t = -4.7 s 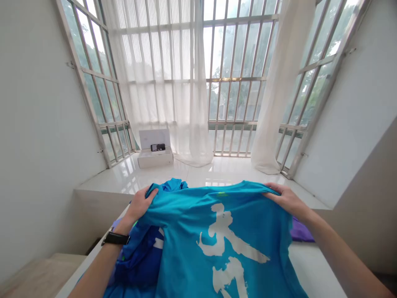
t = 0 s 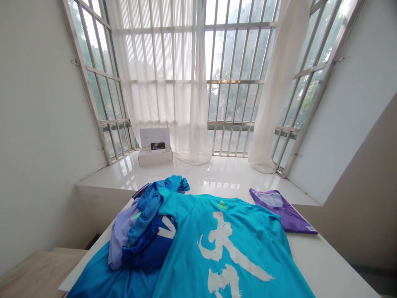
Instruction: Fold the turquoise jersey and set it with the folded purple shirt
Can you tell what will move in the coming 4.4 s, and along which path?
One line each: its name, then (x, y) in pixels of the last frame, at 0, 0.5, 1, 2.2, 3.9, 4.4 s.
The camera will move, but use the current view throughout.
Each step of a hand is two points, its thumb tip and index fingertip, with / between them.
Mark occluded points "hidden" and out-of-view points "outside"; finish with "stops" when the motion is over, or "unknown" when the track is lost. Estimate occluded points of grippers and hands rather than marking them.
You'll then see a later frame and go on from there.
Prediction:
turquoise jersey with white characters: (226, 248) (226, 248) (226, 248) (234, 240) (231, 235) (231, 236)

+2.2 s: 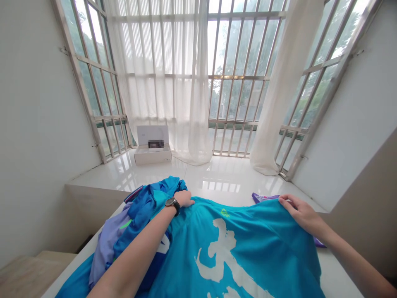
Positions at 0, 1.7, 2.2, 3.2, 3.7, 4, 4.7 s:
turquoise jersey with white characters: (236, 252) (231, 245) (232, 246) (227, 248) (227, 246) stops
left hand: (197, 202)/(191, 199) (240, 219)/(235, 205) (240, 219)/(234, 205) (238, 224)/(235, 204) (232, 208)/(233, 213) (236, 208)/(234, 218) (228, 203)/(228, 211)
right hand: (279, 198)/(278, 203) (297, 212)/(298, 223) (293, 199)/(294, 205) (248, 211)/(245, 211) (249, 221)/(248, 221) (247, 221)/(246, 223) (251, 240)/(246, 233)

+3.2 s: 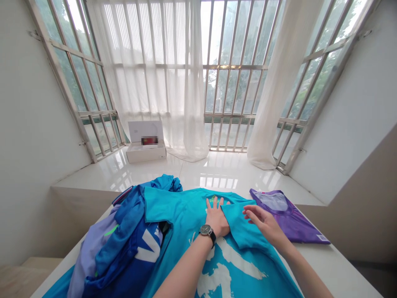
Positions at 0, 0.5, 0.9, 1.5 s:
left hand: (235, 223)/(232, 202) (229, 206)/(230, 212) (233, 207)/(231, 217) (225, 201)/(225, 210)
right hand: (246, 211)/(243, 210) (247, 220)/(246, 219) (246, 221)/(244, 222) (250, 241)/(244, 233)

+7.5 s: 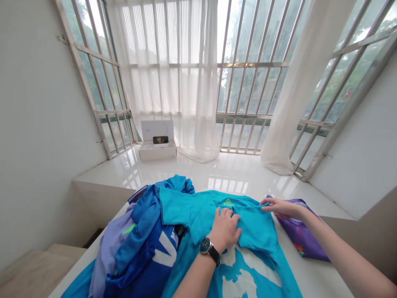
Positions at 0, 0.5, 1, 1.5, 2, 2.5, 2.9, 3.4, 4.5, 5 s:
turquoise jersey with white characters: (234, 250) (234, 248) (235, 249) (234, 249) (233, 250) (229, 260) (224, 260) (228, 264) (237, 260) (237, 254)
left hand: (243, 229)/(241, 218) (241, 228)/(242, 223) (252, 232)/(247, 220) (244, 226)/(234, 208) (241, 229)/(239, 211) (226, 211)/(226, 195) (167, 229)/(166, 218) (184, 218)/(179, 206) (227, 246)/(225, 230) (230, 253)/(229, 236)
right hand: (263, 205)/(261, 208) (266, 208)/(267, 209) (265, 207)/(272, 207) (262, 204)/(274, 207) (263, 203)/(263, 201) (236, 223)/(238, 212) (235, 224)/(239, 210) (240, 225)/(243, 212) (242, 224)/(243, 212) (214, 222)/(208, 211)

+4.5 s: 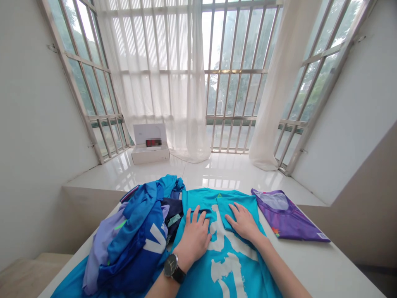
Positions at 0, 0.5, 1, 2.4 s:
turquoise jersey with white characters: (222, 247) (221, 240) (222, 238) (220, 242)
left hand: (213, 234)/(211, 221) (215, 240)/(214, 226) (215, 234)/(215, 224) (201, 225)/(209, 218)
right hand: (227, 216)/(230, 206) (202, 215)/(197, 206) (207, 202)/(203, 200) (236, 197)/(231, 195)

